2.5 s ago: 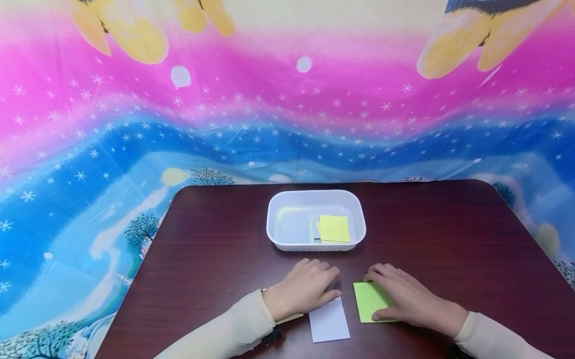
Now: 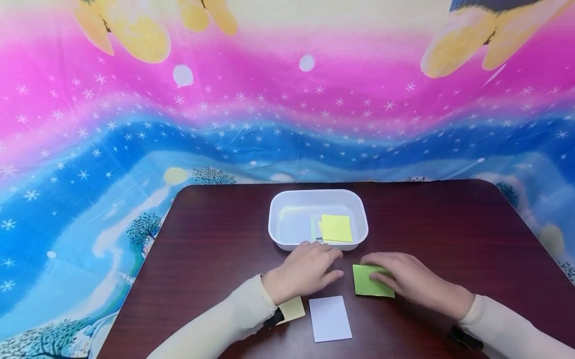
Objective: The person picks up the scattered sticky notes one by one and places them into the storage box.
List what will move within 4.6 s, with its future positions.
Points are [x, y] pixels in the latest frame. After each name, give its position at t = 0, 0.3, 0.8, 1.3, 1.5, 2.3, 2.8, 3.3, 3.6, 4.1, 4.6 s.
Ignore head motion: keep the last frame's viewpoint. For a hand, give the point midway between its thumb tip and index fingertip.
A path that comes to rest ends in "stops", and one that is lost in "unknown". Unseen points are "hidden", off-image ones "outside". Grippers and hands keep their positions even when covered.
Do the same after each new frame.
green sticky note pad: [373, 280] [373, 275] [372, 270] [368, 265] [366, 262] [361, 253] [349, 243] [341, 235] [337, 231] [335, 225] [327, 220]
left hand: [345, 266] [345, 263] [341, 258] [334, 253] [331, 249] [318, 241] [315, 236] [313, 231] [310, 229] [308, 226] [306, 224]
right hand: [368, 272] [368, 267] [367, 262] [364, 256] [362, 253] [357, 244] [347, 236] [339, 227] [335, 224] [332, 214] [325, 210]

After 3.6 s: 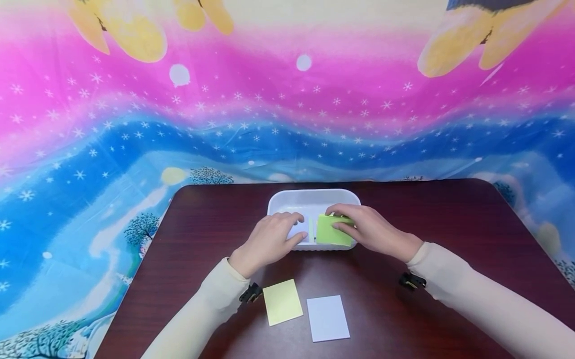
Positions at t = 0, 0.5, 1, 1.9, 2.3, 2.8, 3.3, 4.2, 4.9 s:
green sticky note pad: [334, 230] [333, 225] [325, 220] [315, 224] [312, 227] stops
left hand: [308, 229] [305, 226] [304, 223] [300, 221] stops
right hand: [333, 223] [330, 214] [322, 210] [311, 213] [309, 216] [308, 218] [306, 220] [310, 218] [311, 221]

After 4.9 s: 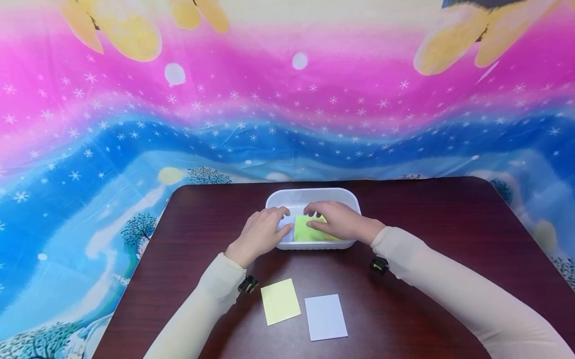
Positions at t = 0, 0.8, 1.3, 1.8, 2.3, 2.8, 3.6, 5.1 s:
left hand: [294, 221] [298, 227] [298, 235] [297, 243] [296, 254] [292, 264] [287, 283] [284, 297]
right hand: [308, 221] [309, 229] [310, 238] [314, 250] [314, 259] [314, 271] [314, 285] [309, 293]

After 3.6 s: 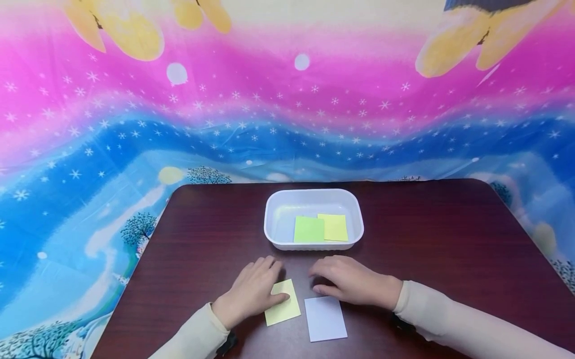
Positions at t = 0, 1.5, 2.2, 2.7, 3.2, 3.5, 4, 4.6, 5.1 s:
pale yellow sticky note pad: [280, 302] [280, 302] [281, 305] [281, 306] [283, 294] [283, 291] [283, 278] [284, 264] [284, 252]
left hand: [287, 284] [284, 297] [284, 294] [282, 305] [288, 292] [288, 284] [287, 270] [288, 258] [288, 244]
right hand: [314, 285] [310, 293] [310, 291] [310, 290] [309, 288] [310, 286] [311, 279] [312, 268] [317, 261]

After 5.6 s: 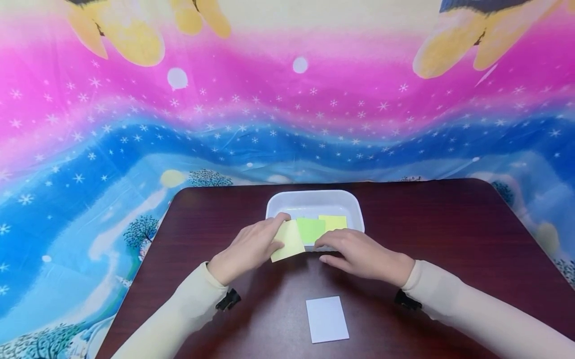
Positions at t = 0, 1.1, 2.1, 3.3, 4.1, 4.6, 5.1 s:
pale yellow sticky note pad: [287, 240] [295, 223] [301, 225] [305, 230] stops
left hand: [290, 234] [300, 216] [307, 219] [313, 217] [309, 221] [307, 227] [308, 243]
right hand: [321, 256] [327, 236] [328, 228] [328, 228] [327, 236] [327, 248] [325, 262]

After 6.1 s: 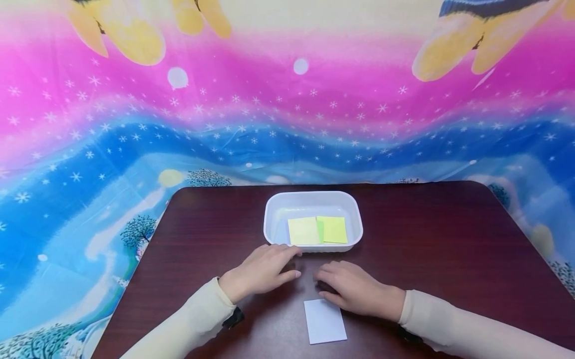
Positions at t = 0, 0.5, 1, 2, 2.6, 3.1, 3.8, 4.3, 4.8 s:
white and purple sticky note pad: [325, 320] [325, 320] [325, 320] [324, 317] [321, 315] [320, 307] [325, 283] [329, 270] [333, 254]
left hand: [303, 265] [304, 268] [303, 272] [303, 275] [301, 272] [303, 270] [304, 262] [303, 255] [302, 244]
right hand: [320, 289] [321, 305] [322, 315] [318, 309] [315, 307] [316, 295] [321, 272] [326, 259] [331, 245]

